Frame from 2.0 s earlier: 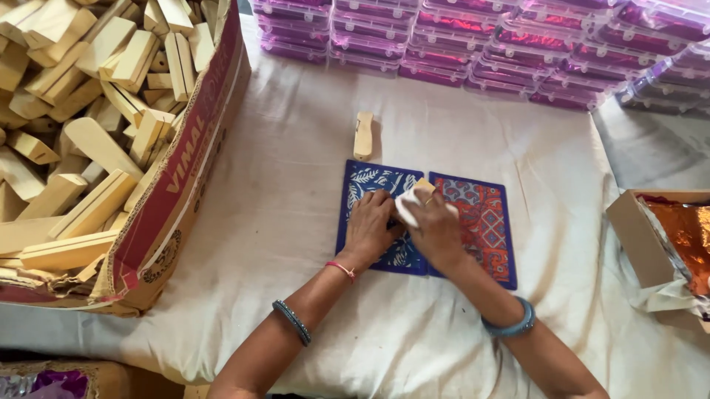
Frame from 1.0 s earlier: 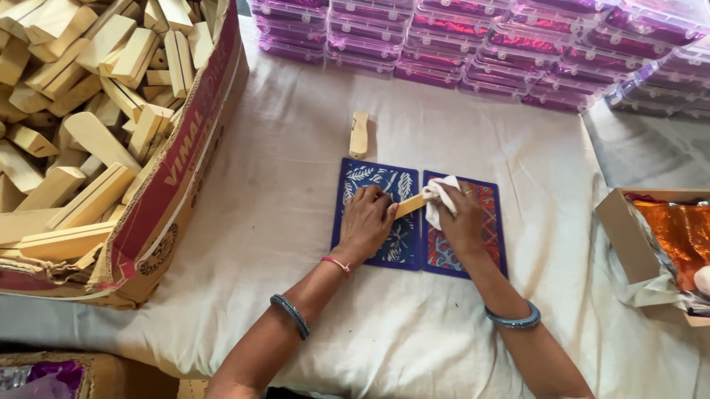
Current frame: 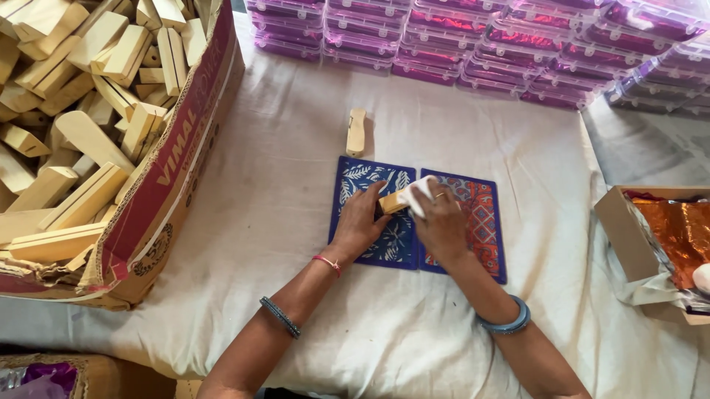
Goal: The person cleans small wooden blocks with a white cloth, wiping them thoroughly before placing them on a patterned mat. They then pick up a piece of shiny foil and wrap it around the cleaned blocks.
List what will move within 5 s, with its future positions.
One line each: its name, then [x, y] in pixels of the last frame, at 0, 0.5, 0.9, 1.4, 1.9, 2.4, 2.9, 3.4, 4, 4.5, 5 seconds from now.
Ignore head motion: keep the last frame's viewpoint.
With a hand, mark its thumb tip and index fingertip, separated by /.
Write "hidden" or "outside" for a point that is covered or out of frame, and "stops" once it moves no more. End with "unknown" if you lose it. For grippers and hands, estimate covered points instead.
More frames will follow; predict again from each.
grooved wooden block: [396, 201] [399, 197] [387, 204] [396, 195] [391, 195] [396, 207] [396, 203] [386, 206] [389, 201] [380, 203] [384, 198]
white wiping cloth: [418, 194] [427, 194] [401, 205] [414, 204] [404, 209] [410, 211] [418, 217] [406, 206] [418, 208] [398, 212] [416, 212]
left hand: [389, 217]/[384, 181] [392, 217]/[388, 196] [382, 214]/[387, 196] [393, 211]/[391, 187] [395, 220]/[396, 192] [394, 223]/[399, 197] [395, 216]/[400, 188] [390, 218]/[387, 188] [389, 207]/[385, 184] [392, 216]/[389, 205] [394, 204]/[379, 198]
right hand: [417, 211]/[412, 188] [423, 205]/[421, 182] [409, 219]/[396, 194] [415, 212]/[410, 189] [406, 215]/[401, 198] [418, 223]/[400, 201] [421, 223]/[411, 215] [412, 216]/[400, 187] [419, 209]/[411, 187] [401, 223]/[389, 198] [417, 212]/[413, 195]

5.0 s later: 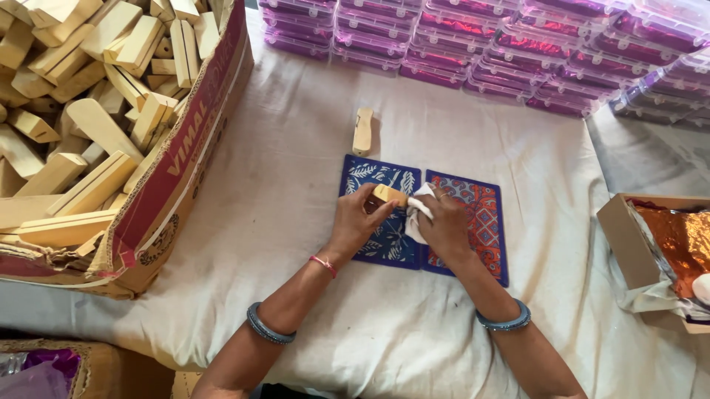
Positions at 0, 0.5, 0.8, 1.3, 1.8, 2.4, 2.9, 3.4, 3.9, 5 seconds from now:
grooved wooden block: [389, 196] [386, 195] [385, 194] [403, 193] [394, 203] [394, 192] [393, 192] [399, 192] [404, 214] [394, 217]
white wiping cloth: [419, 212] [399, 213] [412, 212] [393, 214] [418, 207] [407, 208] [402, 206] [426, 200] [431, 207] [427, 192]
left hand: [399, 203]/[384, 197] [391, 215]/[391, 198] [391, 202]/[371, 199] [386, 214]/[387, 190] [398, 218]/[390, 187] [391, 216]/[383, 192] [388, 215]/[384, 192] [392, 208]/[396, 183] [403, 211]/[411, 196] [391, 198]/[406, 202]
right hand: [421, 212]/[417, 194] [403, 229]/[388, 207] [412, 215]/[409, 197] [396, 225]/[386, 201] [422, 208]/[416, 183] [406, 217]/[400, 193] [403, 222]/[391, 197] [422, 201]/[423, 171] [432, 198]/[432, 183] [416, 206]/[422, 183]

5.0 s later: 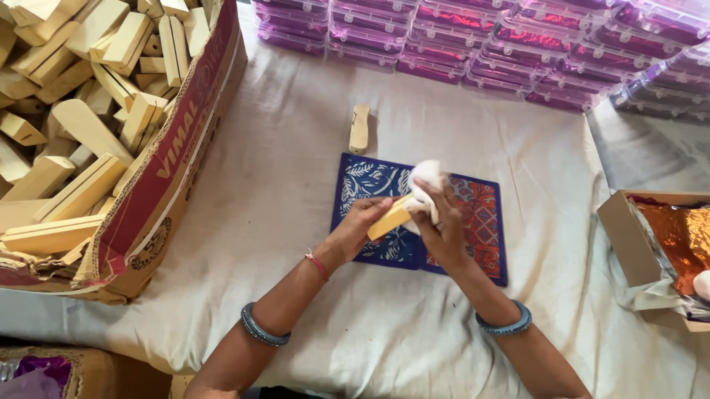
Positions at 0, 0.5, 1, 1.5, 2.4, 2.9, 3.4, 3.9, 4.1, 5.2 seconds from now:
grooved wooden block: [392, 217] [396, 209] [381, 212] [369, 202] [375, 208] [381, 199] [375, 224] [369, 202] [363, 200] [368, 204]
white wiping cloth: [425, 192] [429, 199] [408, 210] [395, 231] [396, 208] [398, 225] [400, 205] [392, 236] [409, 216] [378, 202]
left hand: [388, 198]/[404, 202] [386, 196]/[405, 194] [375, 186]/[397, 198] [372, 188]/[377, 182] [377, 194]/[388, 174] [367, 180]/[388, 173] [371, 182]/[402, 185] [362, 181]/[375, 168] [356, 179]/[372, 174] [349, 172]/[371, 160]
right hand: [414, 207]/[420, 183] [420, 203]/[428, 182] [387, 227]/[393, 196] [388, 244]/[385, 225] [399, 222]/[383, 205] [388, 249]/[369, 235] [393, 227]/[383, 202] [376, 260]/[364, 247] [413, 215]/[411, 196] [378, 218]/[373, 195]

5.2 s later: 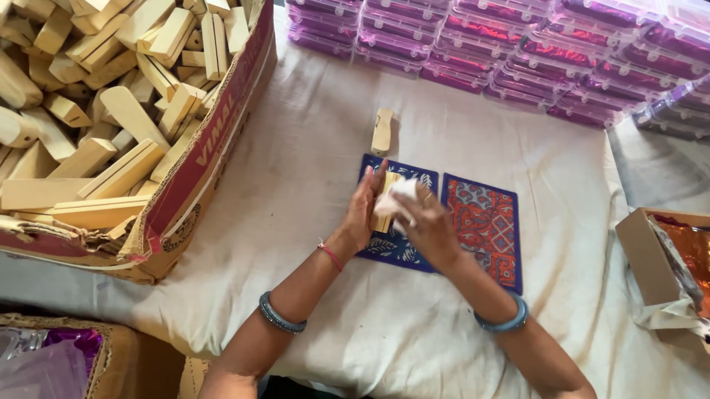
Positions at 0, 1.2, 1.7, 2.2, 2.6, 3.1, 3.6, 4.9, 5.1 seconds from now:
grooved wooden block: [386, 203] [420, 204] [415, 187] [444, 209] [444, 218] [431, 225] [424, 213] [430, 213] [432, 205]
white wiping cloth: [397, 201] [451, 197] [427, 214] [489, 200] [466, 207] [456, 211] [465, 206] [465, 206] [441, 212]
left hand: [369, 169]/[391, 160] [426, 180]/[438, 175] [411, 172]/[413, 162] [454, 207]/[458, 194] [455, 222]/[453, 217] [443, 206]/[445, 220] [430, 193]/[438, 196] [427, 174]/[451, 184] [419, 174]/[442, 179]
right hand: [396, 217]/[393, 193] [444, 198]/[453, 181] [422, 233]/[421, 208] [486, 195]/[487, 187] [463, 200]/[459, 191] [457, 200]/[449, 196] [457, 207]/[464, 191] [454, 207]/[463, 193] [432, 225]/[435, 213]

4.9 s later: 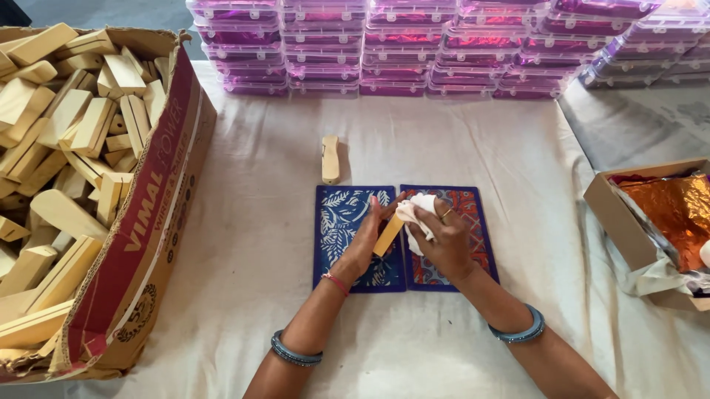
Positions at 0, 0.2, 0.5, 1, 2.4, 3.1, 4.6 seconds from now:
grooved wooden block: [389, 232] [391, 223] [389, 222] [391, 229] [386, 235] [374, 211] [393, 238]
white wiping cloth: [418, 218] [396, 230] [392, 232] [421, 216] [403, 223] [410, 227] [414, 221]
left hand: [373, 197]/[405, 197] [366, 198]/[397, 194] [375, 199]/[402, 198] [388, 204]/[402, 200] [377, 200]/[388, 203] [366, 196]/[356, 197] [392, 206]/[405, 198]
right hand: [409, 221]/[413, 206] [391, 245]/[389, 233] [389, 247]/[382, 233] [415, 208]/[415, 199] [393, 232]/[397, 212] [399, 233]/[404, 219] [405, 217]/[412, 205]

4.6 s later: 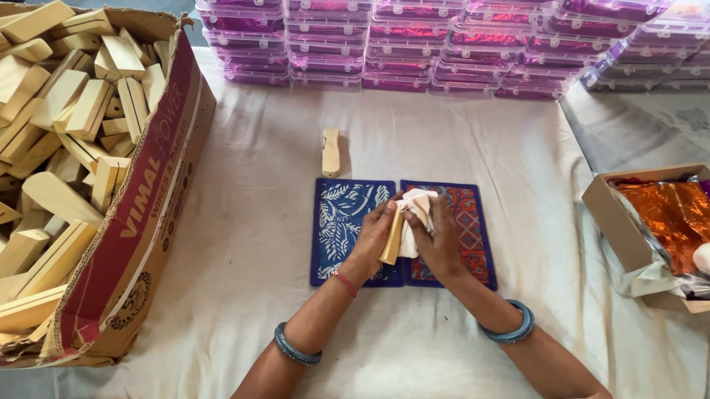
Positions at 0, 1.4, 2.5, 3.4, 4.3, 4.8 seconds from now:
grooved wooden block: [393, 234] [377, 216] [339, 191] [302, 153] stops
white wiping cloth: [415, 217] [405, 219] [417, 217] [413, 221] [558, 229] [565, 229]
left hand: [393, 202]/[406, 194] [373, 191]/[386, 188] [350, 171]/[343, 168] [293, 140]/[286, 127] [369, 248]/[367, 219] [366, 251]/[364, 223]
right hand: [407, 213]/[414, 201] [396, 221]/[399, 202] [407, 214]/[414, 201] [402, 222]/[405, 208] [525, 238]/[545, 212] [583, 216]/[602, 212]

